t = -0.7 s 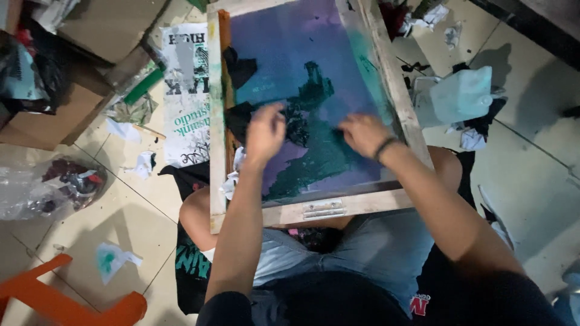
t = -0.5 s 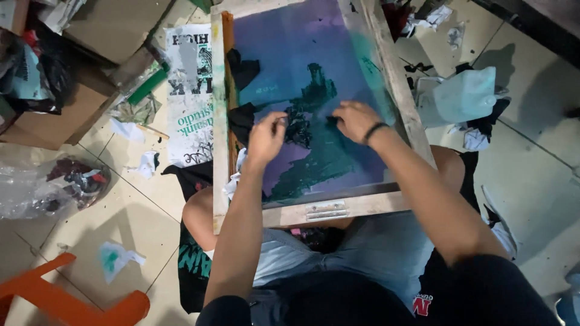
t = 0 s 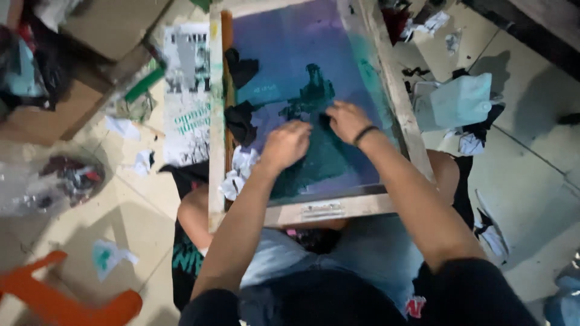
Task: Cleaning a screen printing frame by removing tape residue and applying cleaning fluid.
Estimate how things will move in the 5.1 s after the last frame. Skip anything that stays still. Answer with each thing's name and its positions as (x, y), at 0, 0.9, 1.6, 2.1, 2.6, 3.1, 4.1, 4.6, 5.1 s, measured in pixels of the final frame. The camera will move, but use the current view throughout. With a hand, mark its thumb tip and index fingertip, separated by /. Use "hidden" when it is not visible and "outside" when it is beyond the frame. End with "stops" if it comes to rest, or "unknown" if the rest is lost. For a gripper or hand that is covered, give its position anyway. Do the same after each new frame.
small black wiping rag: (326, 119) (351, 171) (345, 170) (347, 158) (324, 116) (339, 157) (320, 123) (350, 169) (327, 107)
left hand: (307, 136)/(312, 128) (324, 145)/(322, 148) (322, 144)/(322, 147) (316, 141)/(319, 139) (324, 146)/(324, 144) (318, 142)/(321, 141) (318, 141)/(319, 133) (314, 139)/(308, 132) (316, 140)/(312, 132)
right hand: (331, 120)/(327, 114) (356, 173)/(350, 167) (351, 174)/(346, 167) (344, 167)/(350, 161) (325, 115)/(320, 113) (338, 162)/(341, 156) (326, 123)/(320, 116) (354, 171)/(347, 168) (330, 104)/(323, 102)

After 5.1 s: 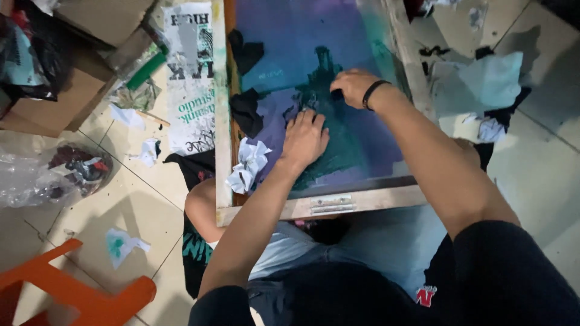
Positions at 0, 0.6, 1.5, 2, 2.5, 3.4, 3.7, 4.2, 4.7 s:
small black wiping rag: (337, 94) (356, 141) (355, 120) (373, 164) (348, 114) (360, 138) (363, 136) (364, 123) (346, 94)
left hand: (326, 130)/(321, 121) (324, 130)/(321, 118) (343, 119)/(349, 109) (343, 112)/(347, 105) (323, 112)/(327, 107) (321, 109)/(328, 99) (326, 113)/(330, 102) (332, 117)/(335, 107) (333, 118)/(335, 112)
right hand: (341, 90)/(334, 88) (367, 140)/(350, 139) (363, 121)/(357, 123) (383, 165)/(366, 160) (355, 113)/(348, 114) (367, 137)/(358, 140) (370, 133)/(361, 132) (368, 122)/(361, 117) (356, 89)/(341, 88)

